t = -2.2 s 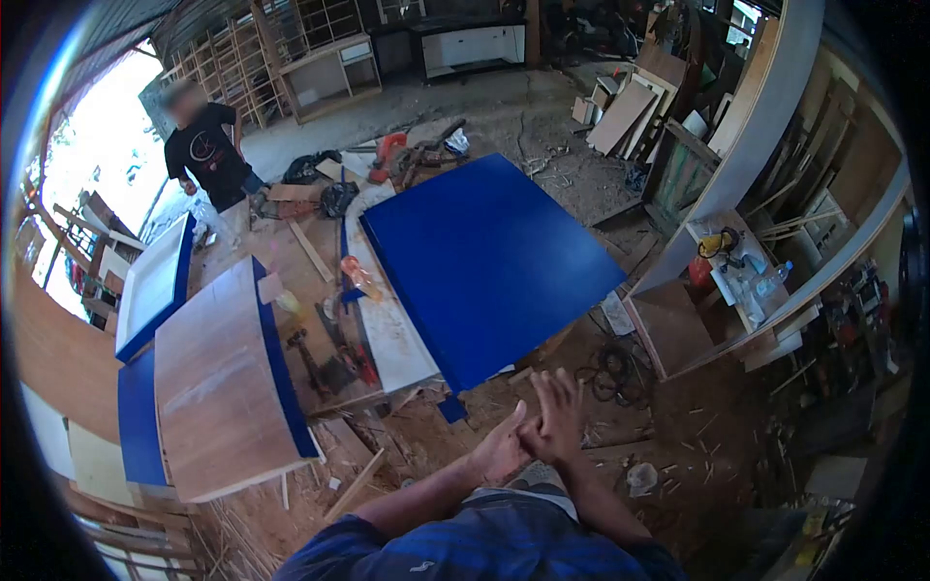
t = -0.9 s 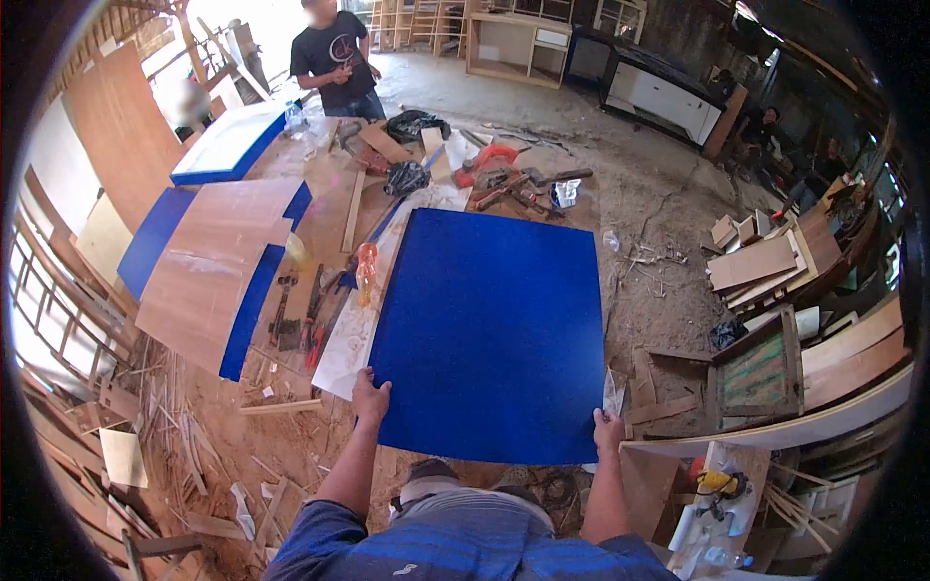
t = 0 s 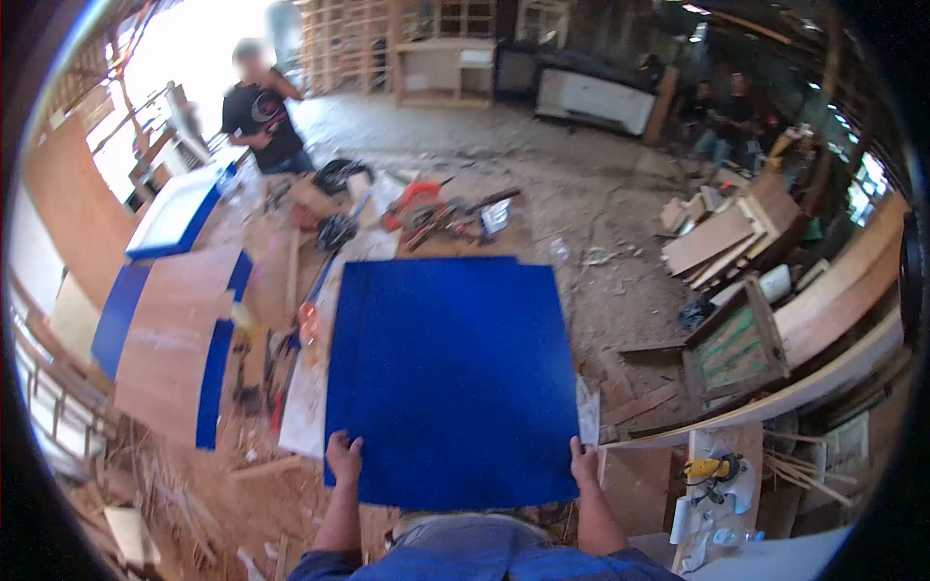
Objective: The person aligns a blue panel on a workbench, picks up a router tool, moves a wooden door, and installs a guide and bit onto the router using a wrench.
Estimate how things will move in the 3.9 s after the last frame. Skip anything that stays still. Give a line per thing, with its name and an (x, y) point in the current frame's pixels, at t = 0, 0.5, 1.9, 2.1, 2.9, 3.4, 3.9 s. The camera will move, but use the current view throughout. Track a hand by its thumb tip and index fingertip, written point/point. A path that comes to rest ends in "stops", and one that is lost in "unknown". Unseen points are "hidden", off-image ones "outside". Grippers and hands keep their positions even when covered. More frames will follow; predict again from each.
blue laminated panel: (453, 381) (458, 384) (449, 378) (449, 377) (436, 376) (425, 373) (438, 377)
left hand: (359, 440)/(345, 434) (352, 439)/(340, 438) (339, 486)/(336, 487) (342, 486)/(336, 487) (354, 487)/(337, 490) (333, 478)/(333, 489) (337, 475)/(331, 478)
right hand: (573, 437)/(576, 448) (570, 438)/(573, 450) (567, 482)/(575, 479) (567, 481)/(573, 479) (407, 494)/(426, 449) (348, 493)/(357, 443) (342, 485)/(346, 444)

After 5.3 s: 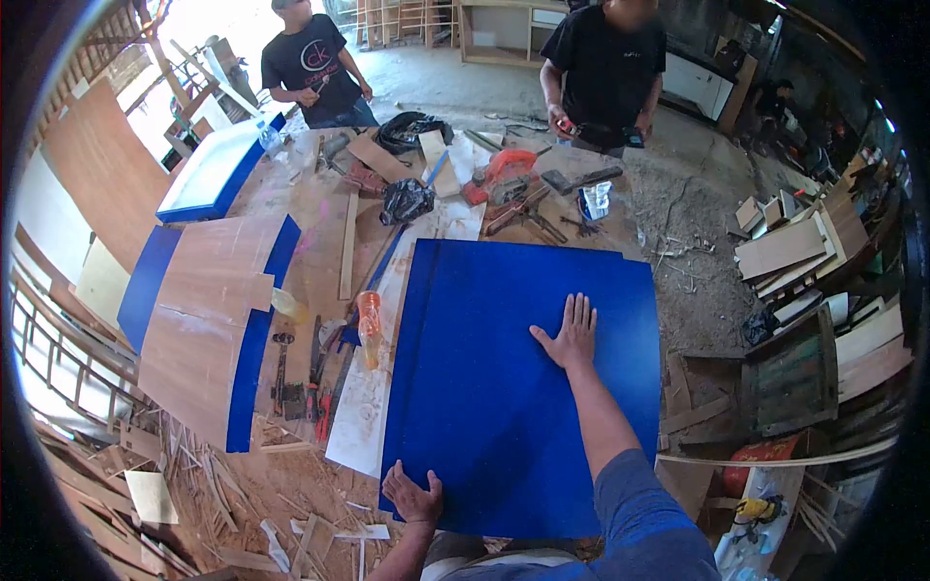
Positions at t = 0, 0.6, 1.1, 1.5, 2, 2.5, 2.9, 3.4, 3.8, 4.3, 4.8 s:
right hand: (534, 330)/(575, 295) (544, 396)/(594, 360) (568, 334)/(618, 313) (548, 419)/(597, 394) unknown

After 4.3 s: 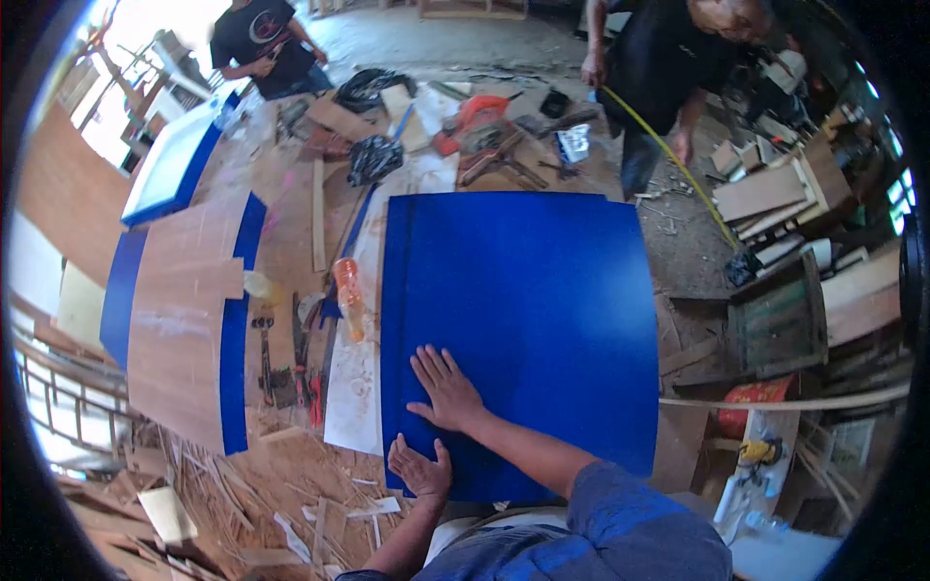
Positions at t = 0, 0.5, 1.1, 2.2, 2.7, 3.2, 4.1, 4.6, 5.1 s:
yellow tape measure: (671, 157) (671, 157) (671, 157) (700, 392) (705, 375) (700, 370) (699, 366) (699, 361) (687, 356)
left hand: (438, 443)/(399, 435) (438, 447)/(401, 440) (432, 460)/(401, 451) (409, 481)/(398, 482) stops
right hand: (410, 406)/(417, 357) (599, 454)/(637, 433) (642, 475)/(645, 474) (654, 475)/(654, 467) (656, 473)/(654, 471) (658, 470)/(654, 469) (656, 465)/(647, 462) (655, 466)/(648, 461) (650, 462)/(637, 456)

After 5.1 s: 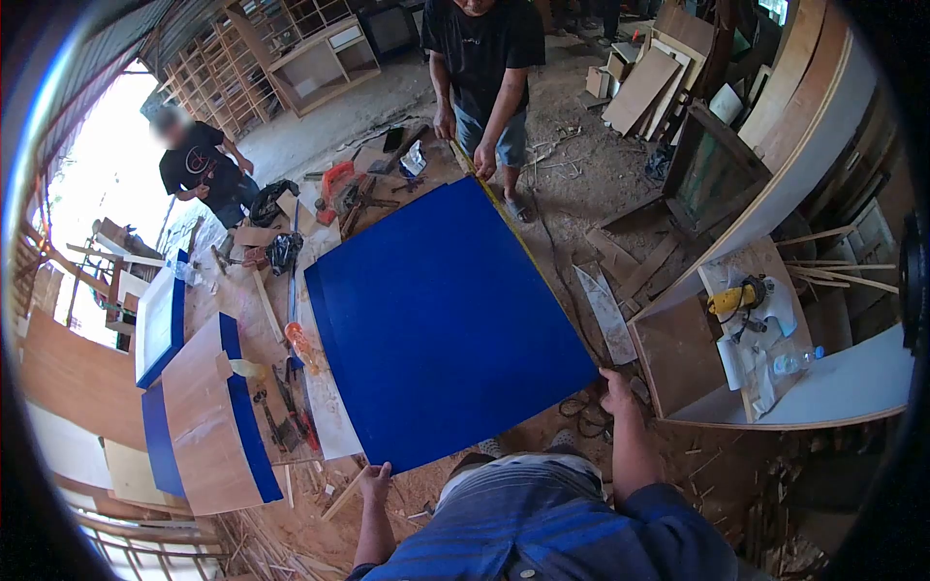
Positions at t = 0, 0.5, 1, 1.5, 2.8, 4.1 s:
yellow tape measure: (529, 254) (542, 255) (551, 256) (555, 247) (350, 109) (350, 109)
left hand: (388, 461)/(384, 469) (389, 462)/(385, 469) (390, 462)/(385, 469) (439, 428)/(396, 400) unknown

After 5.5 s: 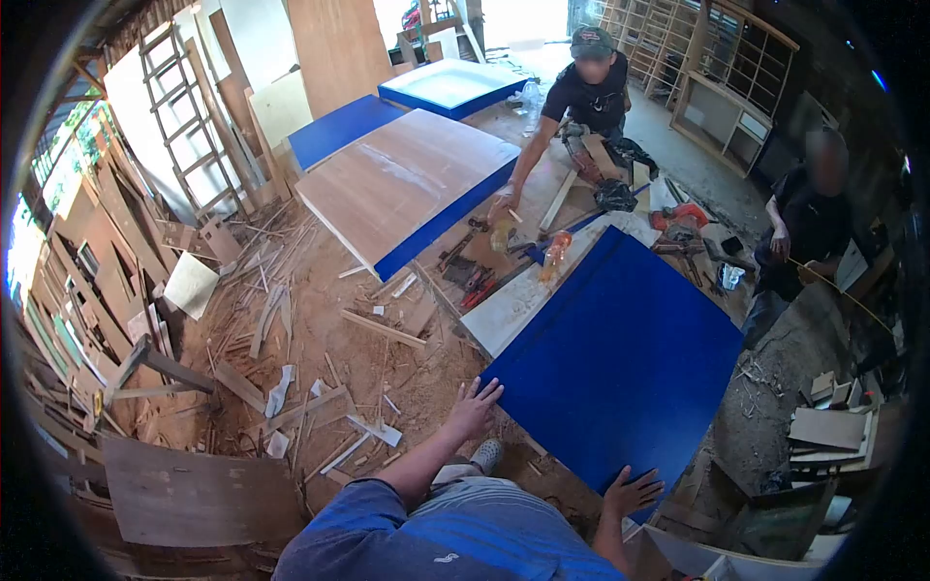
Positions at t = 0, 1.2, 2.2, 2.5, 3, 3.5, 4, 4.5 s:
left hand: (490, 423)/(502, 388) (494, 390)/(487, 390) (494, 385)/(488, 390) (513, 402)/(497, 406) (580, 452)/(574, 457) (554, 428)/(545, 432) (559, 430)/(548, 437) (553, 427)/(539, 434)
right hand: (630, 469)/(658, 472) (632, 465)/(658, 469) (670, 464)/(685, 474) (682, 449)/(680, 457) (680, 447)/(679, 454) (655, 453)/(662, 465) (681, 428)/(679, 438) (691, 414)/(690, 426)

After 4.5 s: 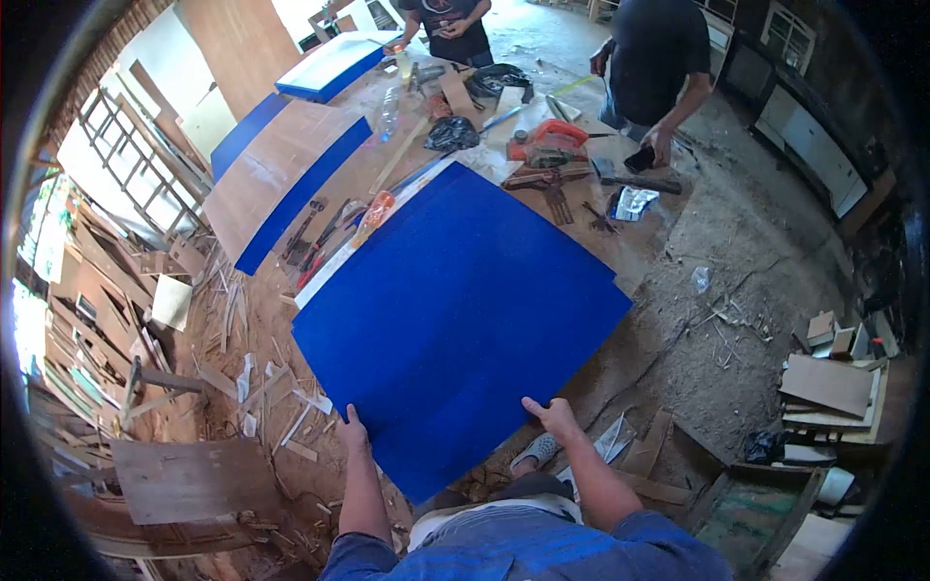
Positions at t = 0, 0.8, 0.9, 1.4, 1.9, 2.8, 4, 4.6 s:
blue laminated panel: (453, 322) (460, 318) (460, 316) (462, 311) (468, 298) stops
silver trim router: (427, 74) (427, 74) (427, 74) (427, 74) (427, 74) (427, 74) (432, 74) (507, 26)
left hand: (350, 402)/(350, 406) (353, 410)/(349, 423) (353, 410)/(347, 423) (350, 414)/(343, 435) (459, 344)/(434, 375) (586, 281)/(578, 309) (579, 102)/(568, 107) (581, 98)/(571, 103)
right hand: (526, 402)/(537, 414) (531, 411)/(559, 423) (540, 406)/(567, 420) (632, 324)/(648, 339) (706, 243)/(709, 259) (698, 141)/(703, 146) (450, 76)/(434, 67) (522, 38)/(517, 33)

